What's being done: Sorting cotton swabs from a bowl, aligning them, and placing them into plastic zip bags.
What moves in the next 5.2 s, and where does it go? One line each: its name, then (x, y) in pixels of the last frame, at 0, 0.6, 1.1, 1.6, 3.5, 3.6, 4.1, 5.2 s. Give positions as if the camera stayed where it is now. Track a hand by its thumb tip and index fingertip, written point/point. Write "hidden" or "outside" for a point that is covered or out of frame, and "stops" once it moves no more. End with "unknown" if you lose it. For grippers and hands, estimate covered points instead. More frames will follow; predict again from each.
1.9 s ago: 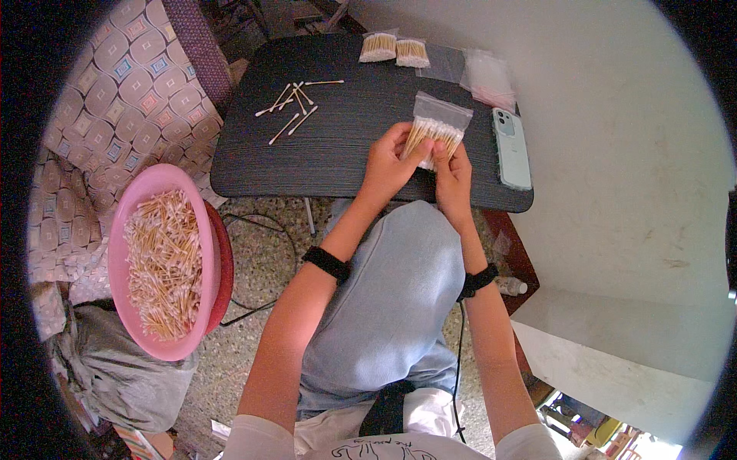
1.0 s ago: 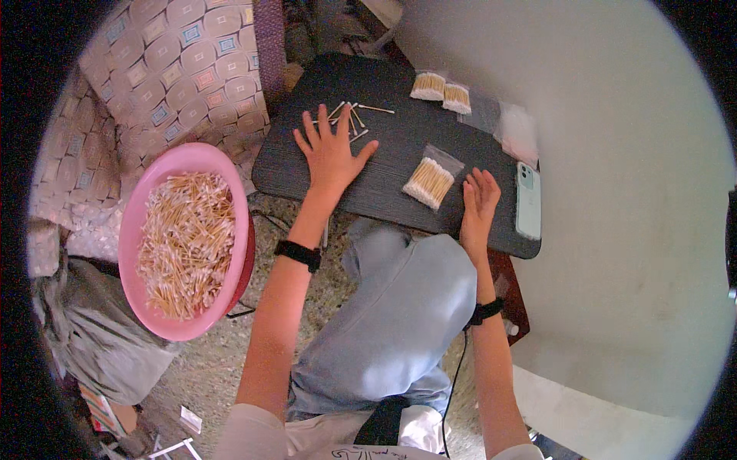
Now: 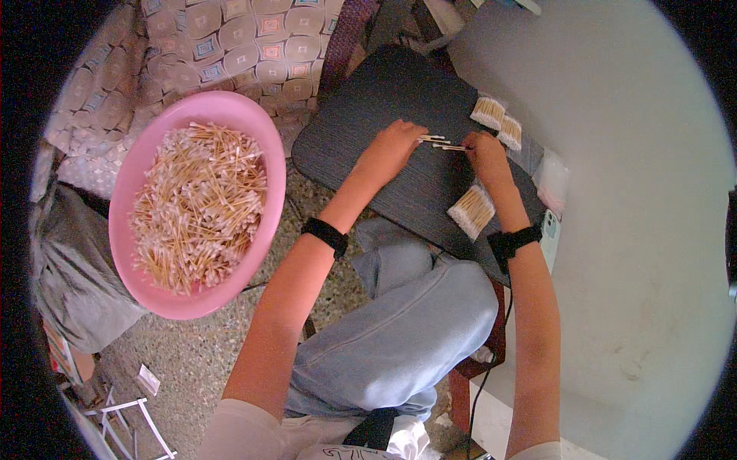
clear zip bag of cotton swabs: (474, 209) (474, 209) (474, 209) (474, 209) (474, 209) (474, 209) (483, 198) (461, 176)
small bunch of cotton swabs: (438, 141) (422, 150) (416, 139) (421, 136) (524, 226) (524, 226) (517, 222) (518, 223)
left hand: (418, 142)/(425, 132) (425, 138)/(430, 122) (415, 126)/(420, 122) (410, 118)/(410, 122) (499, 247)/(482, 234) (500, 251)/(484, 237) (494, 238)/(486, 228) (476, 217)/(480, 206)
right hand: (469, 149)/(465, 143) (427, 158)/(425, 145) (416, 159)/(413, 148) (427, 148)/(431, 143) (548, 215)/(536, 211) (549, 212)/(537, 209) (539, 207)/(529, 204) (526, 210)/(519, 207)

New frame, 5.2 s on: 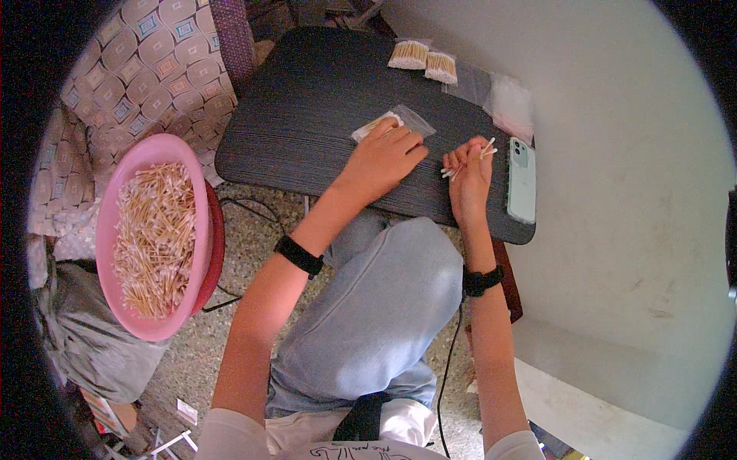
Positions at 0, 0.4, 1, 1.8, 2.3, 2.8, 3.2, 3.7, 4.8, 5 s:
clear zip bag of cotton swabs: (388, 129) (389, 135) (389, 135) (389, 135) (389, 135) (389, 135) (389, 135) (391, 133) (398, 142) (396, 143)
small bunch of cotton swabs: (469, 160) (466, 155) (460, 151) (445, 146) (443, 157) (433, 165) (434, 171) (445, 153) (425, 163) (423, 164)
left hand: (422, 167)/(424, 155) (455, 173)/(450, 149) (450, 162)/(442, 157) (443, 159)/(438, 147) (442, 150)/(438, 150) (434, 141)/(433, 143) (433, 143)/(434, 147) (386, 148)/(390, 123) (404, 158)/(401, 150) (408, 158)/(407, 148)
right hand: (478, 144)/(469, 143) (475, 141)/(465, 141) (461, 139)/(451, 138) (458, 137)/(435, 126) (454, 150)/(448, 149) (440, 163)/(435, 143) (442, 174)/(442, 174) (457, 163)/(453, 169) (436, 168)/(429, 184) (437, 170)/(428, 188)

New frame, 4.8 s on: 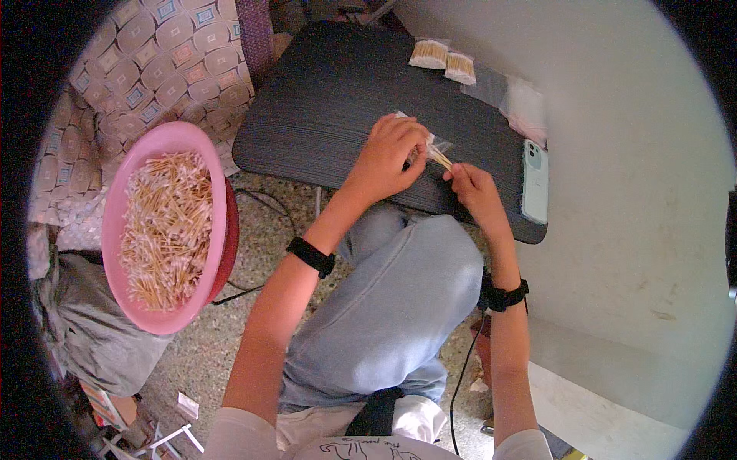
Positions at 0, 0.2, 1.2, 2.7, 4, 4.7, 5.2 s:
small bunch of cotton swabs: (442, 160) (441, 161) (433, 158) (426, 158) hidden hidden hidden
left hand: (423, 155)/(420, 147) (426, 155)/(426, 144) (412, 143)/(429, 122) (406, 132)/(412, 124) (406, 134)/(412, 120) (402, 134)/(409, 119) (404, 130)/(406, 119)
right hand: (453, 165)/(445, 181) (454, 167)/(444, 185) (446, 166)/(442, 181) (430, 157)/(436, 156) (434, 163)/(431, 164) (424, 169)/(424, 165) (424, 165)/(422, 167)

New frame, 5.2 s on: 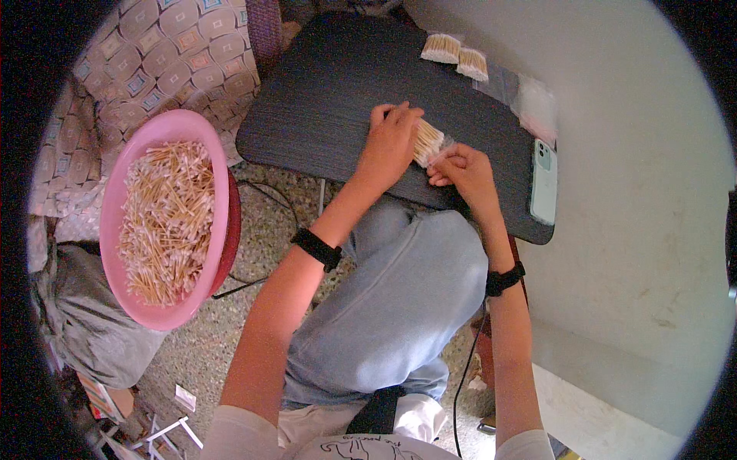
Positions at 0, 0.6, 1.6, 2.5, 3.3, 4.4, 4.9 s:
clear zip bag of cotton swabs: (427, 143) (431, 145) (434, 145) (442, 143) (445, 139) (442, 147) (459, 137)
left hand: (416, 125)/(418, 113) (415, 129)/(419, 113) (441, 164)/(428, 140) (439, 132)/(433, 132) (447, 141)/(440, 122) (436, 126)/(443, 133) (442, 146)/(443, 120)
right hand: (435, 162)/(433, 163) (444, 155)/(436, 161) (436, 154)/(441, 138) (455, 136)/(445, 131) (465, 133)/(447, 132) (465, 136)/(449, 137) (482, 133)/(464, 128)

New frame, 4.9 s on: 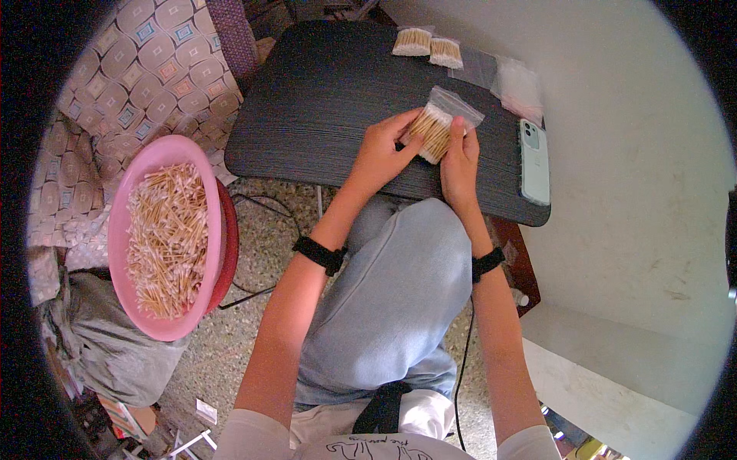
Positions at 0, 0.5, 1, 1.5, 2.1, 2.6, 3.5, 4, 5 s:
clear zip bag of cotton swabs: (439, 127) (442, 127) (438, 131) (435, 132) (429, 131) (418, 123) (411, 150) (411, 150) (410, 162)
left hand: (422, 137)/(420, 112) (422, 138)/(418, 111) (426, 134)/(420, 123) (427, 132)/(420, 122) (435, 142)/(424, 113) (418, 120)/(415, 108) (403, 114)/(407, 115) (397, 111)/(399, 108) (420, 130)/(418, 125)
right hand: (460, 119)/(444, 117) (451, 120)/(440, 122) (449, 122)/(436, 119) (455, 122)/(435, 118) (438, 126)/(432, 117) (430, 127)/(428, 114) (437, 127)/(431, 124) (447, 125)/(442, 122) (433, 132)/(431, 127)

